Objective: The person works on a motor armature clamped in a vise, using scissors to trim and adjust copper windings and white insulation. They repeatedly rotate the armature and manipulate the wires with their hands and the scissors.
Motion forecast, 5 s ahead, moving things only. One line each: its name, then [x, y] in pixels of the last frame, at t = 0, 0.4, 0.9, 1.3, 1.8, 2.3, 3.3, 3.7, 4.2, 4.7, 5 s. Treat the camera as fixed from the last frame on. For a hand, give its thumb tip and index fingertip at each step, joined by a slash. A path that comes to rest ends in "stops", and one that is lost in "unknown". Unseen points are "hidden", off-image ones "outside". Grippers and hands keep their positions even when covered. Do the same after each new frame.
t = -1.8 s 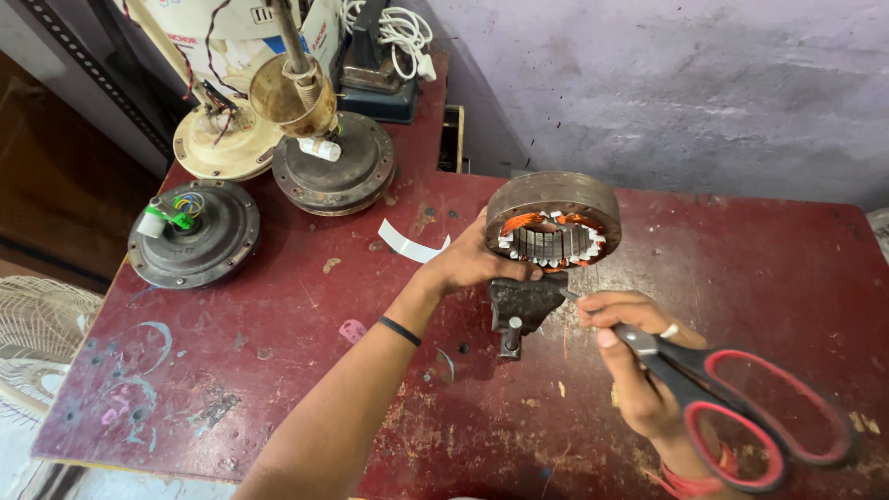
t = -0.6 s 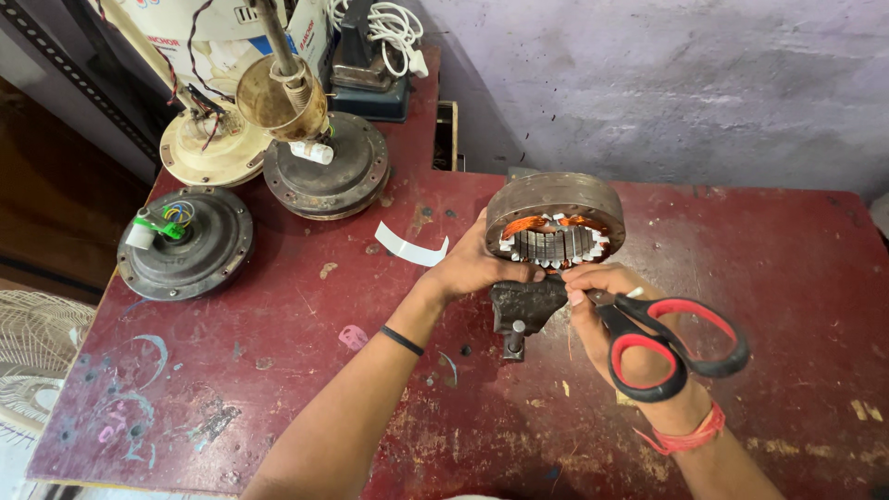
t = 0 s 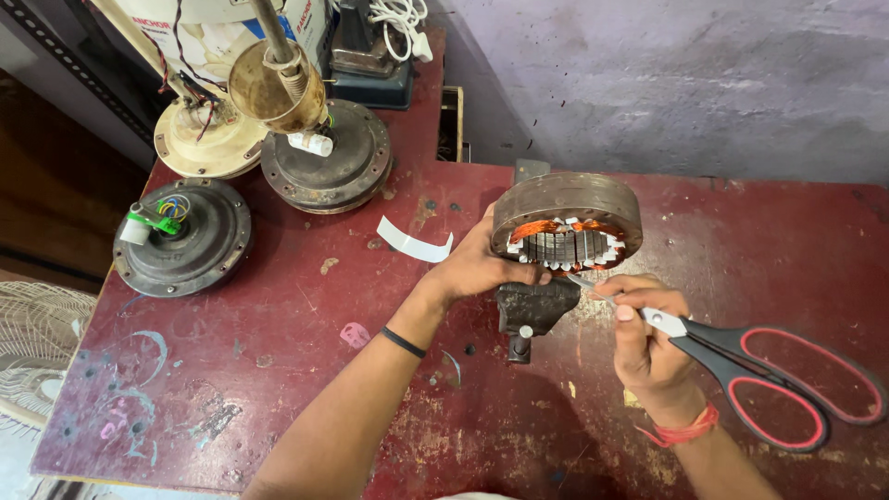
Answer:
red and black scissors: [706, 342] [788, 363] [653, 364] [684, 378] stops
thin copper wire strand: [581, 336] [581, 336] [581, 336] [577, 287] [581, 280] [569, 320] [578, 280] [574, 305] [553, 360] [557, 371] [571, 377]
left hand: [543, 281]/[541, 207] [539, 279]/[538, 200] [547, 282]/[556, 228] [545, 278]/[556, 227] [546, 280]/[551, 224] [541, 278]/[542, 211] [542, 275]/[551, 224] [544, 279]/[551, 228] [554, 281]/[556, 226] [533, 357]/[571, 331] [554, 357]/[564, 342]
right hand: [622, 304]/[627, 295] [688, 326]/[678, 318] [644, 367]/[664, 371] [575, 294]/[585, 281] [581, 279]/[585, 278] [570, 357]/[566, 360] [570, 280]/[579, 275] [573, 325]/[566, 323] [549, 459]/[547, 461] [546, 467]/[551, 471] [575, 454]/[560, 453]

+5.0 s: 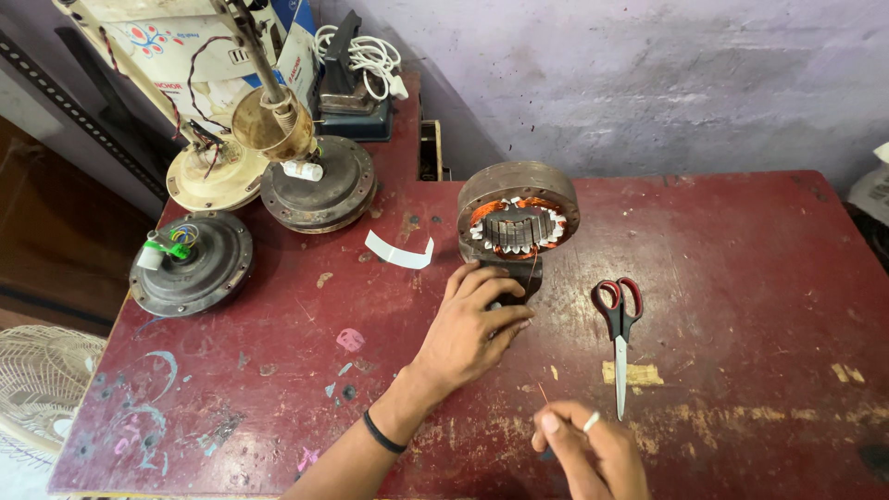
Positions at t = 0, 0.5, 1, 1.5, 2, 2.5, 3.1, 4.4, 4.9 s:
thin copper wire strand: [533, 340] [536, 271] [507, 238] [510, 237] [530, 275] [533, 275] [532, 274] [529, 255] [530, 259]
left hand: [521, 328]/[528, 314] [522, 305]/[516, 283] [439, 168]/[489, 190] [469, 167]/[502, 189] [451, 223]/[482, 217] [507, 255]/[510, 220] [505, 267]/[503, 198] [508, 263]/[511, 203] [511, 263]/[509, 208]
right hand: [551, 419]/[540, 423] [546, 272]/[549, 264] [531, 216]/[538, 216] [524, 230]/[534, 221] [524, 294]/[530, 284] [530, 289]/[537, 279] [528, 283]/[537, 273] [525, 259]/[528, 266] [525, 265]/[526, 280]

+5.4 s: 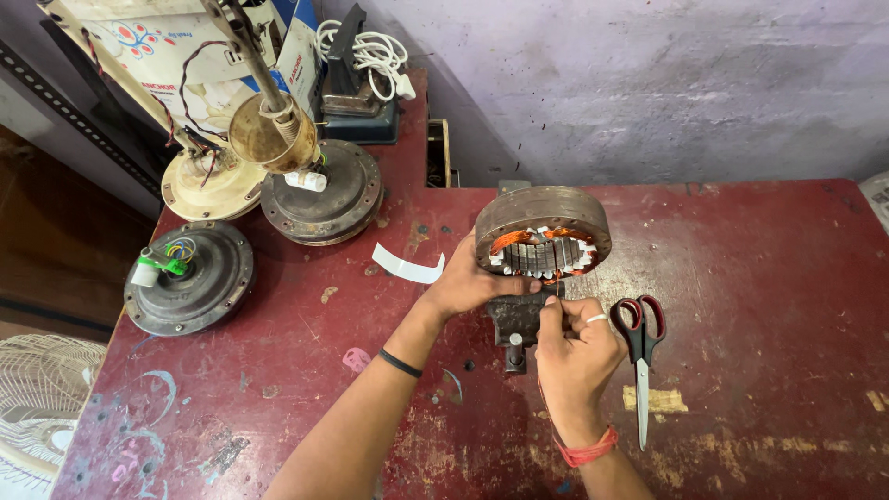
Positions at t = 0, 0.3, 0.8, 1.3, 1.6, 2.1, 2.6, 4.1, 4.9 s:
thin copper wire strand: [558, 293] [554, 297] [542, 355] [542, 355] [542, 355] [542, 355] [555, 370] [555, 355] [547, 375]
left hand: [534, 289]/[531, 225] [535, 289]/[531, 225] [531, 288]/[529, 227] [522, 287]/[521, 231] [520, 283]/[525, 235] [525, 284]/[529, 236] [525, 283]/[529, 242] [528, 281]/[530, 239] [549, 366]/[564, 336]
right hand: [551, 301]/[552, 316] [555, 306]/[564, 309] [553, 286]/[548, 227] [553, 282]/[551, 228] [553, 281]/[551, 230] [564, 290]/[596, 252] [564, 295]/[566, 290] [558, 463]/[560, 468] [547, 471]/[557, 478]

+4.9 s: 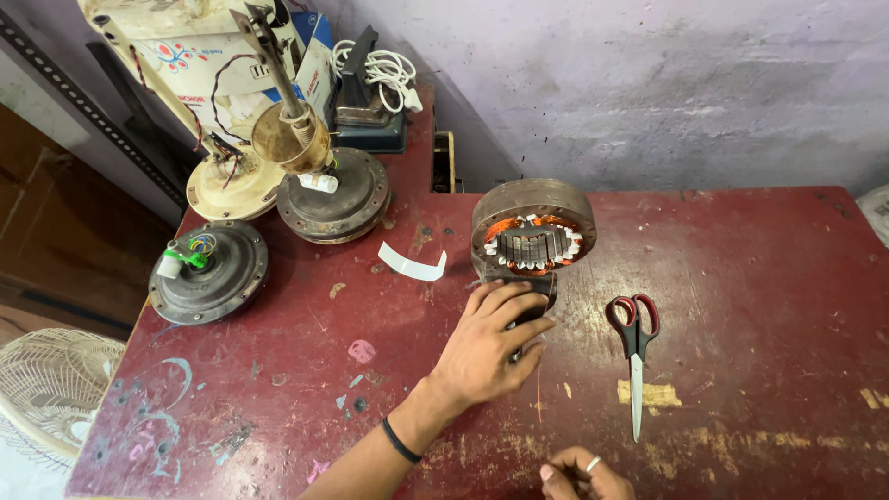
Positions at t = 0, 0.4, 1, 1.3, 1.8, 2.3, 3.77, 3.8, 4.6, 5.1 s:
thin copper wire strand: [542, 368] [550, 321] [556, 270] [531, 264] [528, 258] [525, 269] [542, 317] [542, 326] stops
left hand: [538, 350]/[553, 321] [546, 335]/[548, 318] [455, 236]/[468, 216] [469, 174]/[523, 204] [479, 185]/[501, 213] [466, 250]/[505, 221] [523, 281]/[514, 213] [523, 282]/[515, 214] [522, 279]/[516, 221] [522, 279]/[520, 223]
right hand: [542, 464]/[551, 472] [580, 396]/[575, 396] [572, 256]/[577, 274] [559, 243]/[565, 258] [539, 262]/[546, 259] [529, 280]/[535, 270] [542, 273]/[580, 257] [543, 273]/[588, 249] [548, 282]/[537, 221] [544, 280]/[559, 226]

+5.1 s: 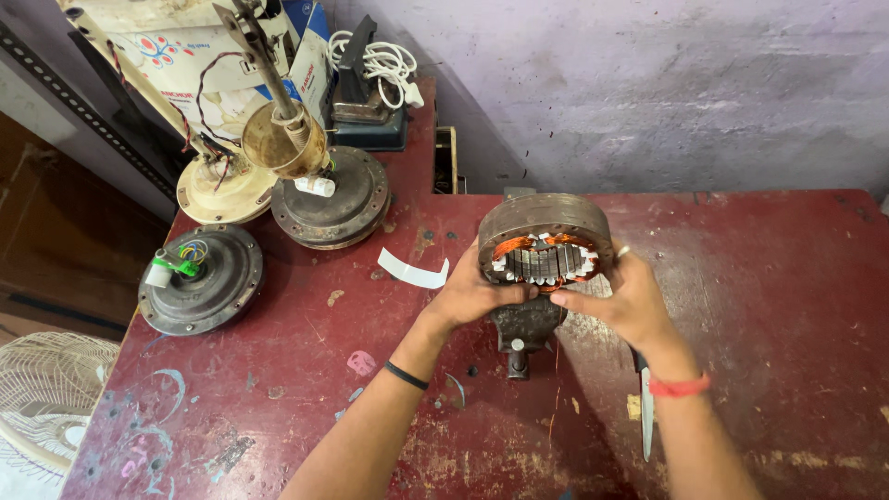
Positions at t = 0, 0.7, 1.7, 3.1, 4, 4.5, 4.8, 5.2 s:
thin copper wire strand: [557, 364] [560, 349] [547, 313] [563, 368] stops
right hand: [555, 298]/[570, 238] [554, 315]/[566, 308] [540, 325]/[546, 329] [547, 290]/[560, 231] [555, 286]/[558, 235] [556, 290]/[558, 239] [554, 290]/[559, 239] [573, 299]/[581, 232]

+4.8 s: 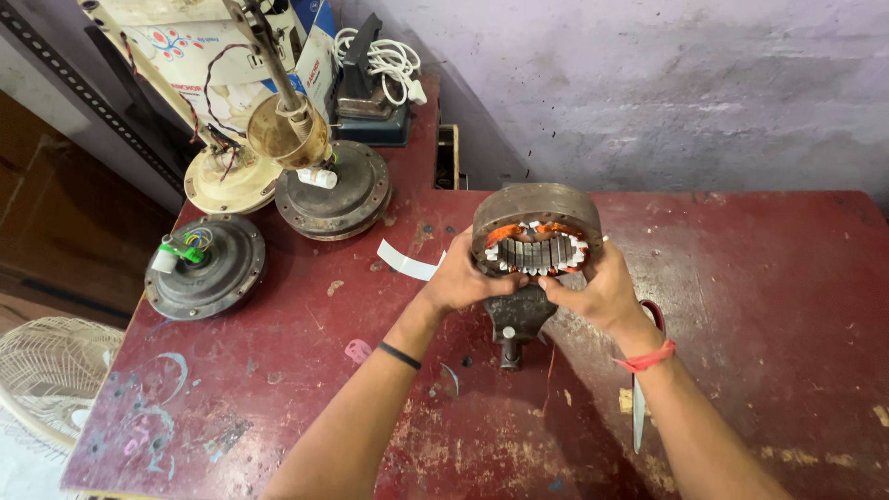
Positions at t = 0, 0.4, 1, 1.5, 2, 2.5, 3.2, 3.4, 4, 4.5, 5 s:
red and black scissors: [636, 381] [636, 381] [643, 381] [659, 412] [647, 415] [665, 399] [625, 374] stops
white insulation paper strip: [408, 265] [408, 265] [387, 287] [391, 312] [374, 300] [376, 296] [391, 326] stops
left hand: [521, 286]/[524, 239] [520, 290]/[512, 229] [417, 319]/[428, 296] [361, 303]/[385, 292] [380, 309]/[401, 313] [388, 315]/[397, 305] [486, 294]/[455, 214] [529, 286]/[513, 213] [528, 284]/[517, 220] [524, 285]/[513, 225] [521, 281]/[518, 218]
right hand: [543, 285]/[549, 235] [560, 292]/[570, 228] [651, 400]/[631, 364] [695, 435]/[676, 382] [688, 440]/[666, 402] [688, 438]/[667, 399] [595, 320]/[635, 247] [542, 284]/[558, 217] [539, 280]/[547, 233] [535, 276]/[543, 231] [547, 285]/[551, 217]

